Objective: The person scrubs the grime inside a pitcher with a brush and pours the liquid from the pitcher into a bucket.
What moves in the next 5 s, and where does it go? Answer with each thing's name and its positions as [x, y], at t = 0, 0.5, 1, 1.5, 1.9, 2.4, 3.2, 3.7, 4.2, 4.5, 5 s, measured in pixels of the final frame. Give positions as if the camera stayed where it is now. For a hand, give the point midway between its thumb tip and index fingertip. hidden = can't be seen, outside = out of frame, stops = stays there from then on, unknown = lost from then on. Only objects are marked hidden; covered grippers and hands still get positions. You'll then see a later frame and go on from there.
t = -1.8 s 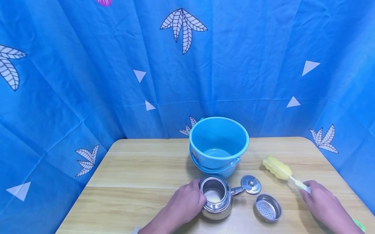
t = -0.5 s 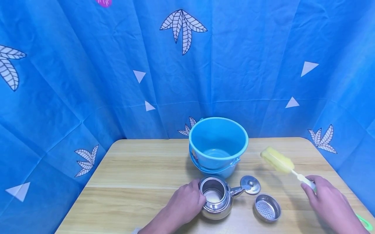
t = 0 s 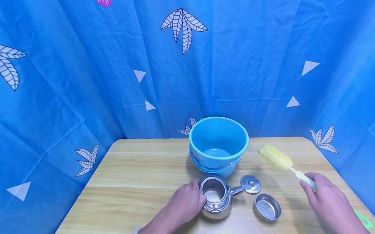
yellow sponge brush with green handle: [306, 179] [304, 177] [299, 177] [298, 176] [297, 175] [292, 175] [279, 178] [271, 181] [264, 183] [260, 184] [256, 184]
right hand: [304, 177] [301, 176] [295, 176] [293, 175] [292, 175] [288, 176] [274, 180] [267, 183] [260, 185] [254, 184] [251, 185]

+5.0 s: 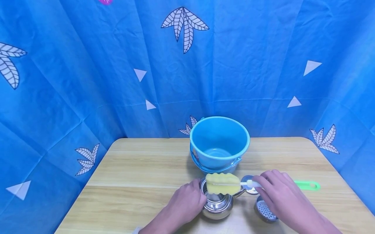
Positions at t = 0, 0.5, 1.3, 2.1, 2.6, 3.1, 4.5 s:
yellow sponge brush with green handle: [257, 185] [256, 182] [237, 177] [230, 178] [229, 181] stops
right hand: [252, 185] [254, 185] [234, 180] [224, 181] [221, 182] [221, 181] [227, 179]

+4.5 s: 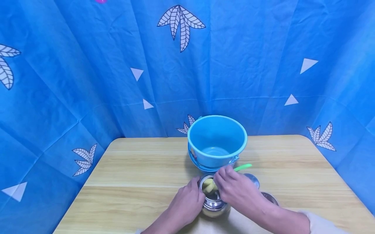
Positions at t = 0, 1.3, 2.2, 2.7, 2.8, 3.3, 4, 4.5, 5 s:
yellow sponge brush with green handle: [224, 178] [212, 173] [218, 172] [221, 172] [222, 172] [222, 173] [222, 172] [222, 174] [221, 179]
right hand: [225, 178] [208, 176] [214, 178] [217, 177] stops

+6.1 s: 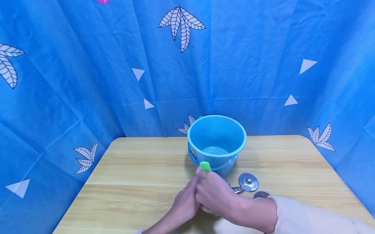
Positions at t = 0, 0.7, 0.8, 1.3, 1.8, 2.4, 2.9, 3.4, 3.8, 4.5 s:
yellow sponge brush with green handle: [209, 181] [214, 173] [214, 173] [216, 174] [217, 175] [218, 177] [219, 178] [218, 180] [219, 183] [223, 182]
right hand: [204, 190] [210, 185] [211, 185] [210, 183] [209, 182] [210, 182] [212, 182] [213, 183] [214, 185] [219, 186]

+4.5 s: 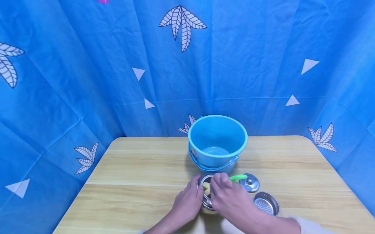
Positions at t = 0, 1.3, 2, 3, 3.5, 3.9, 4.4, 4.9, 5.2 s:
yellow sponge brush with green handle: [224, 183] [236, 178] [243, 177] [245, 177] [246, 177] [248, 177] [257, 175] [263, 173] [268, 173]
right hand: [219, 186] [229, 178] [238, 180] [241, 180] [241, 180] [243, 179] [251, 179] [257, 179] [258, 177]

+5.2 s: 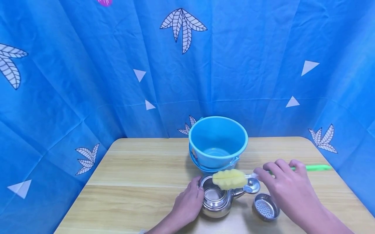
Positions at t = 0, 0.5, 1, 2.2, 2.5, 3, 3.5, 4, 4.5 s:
yellow sponge brush with green handle: [268, 174] [273, 174] [276, 177] [293, 178] [299, 178] [306, 179] [308, 183] [309, 184] [308, 189]
right hand: [258, 178] [263, 176] [268, 178] [283, 178] [289, 178] [297, 178] [300, 181] [303, 182] [303, 187]

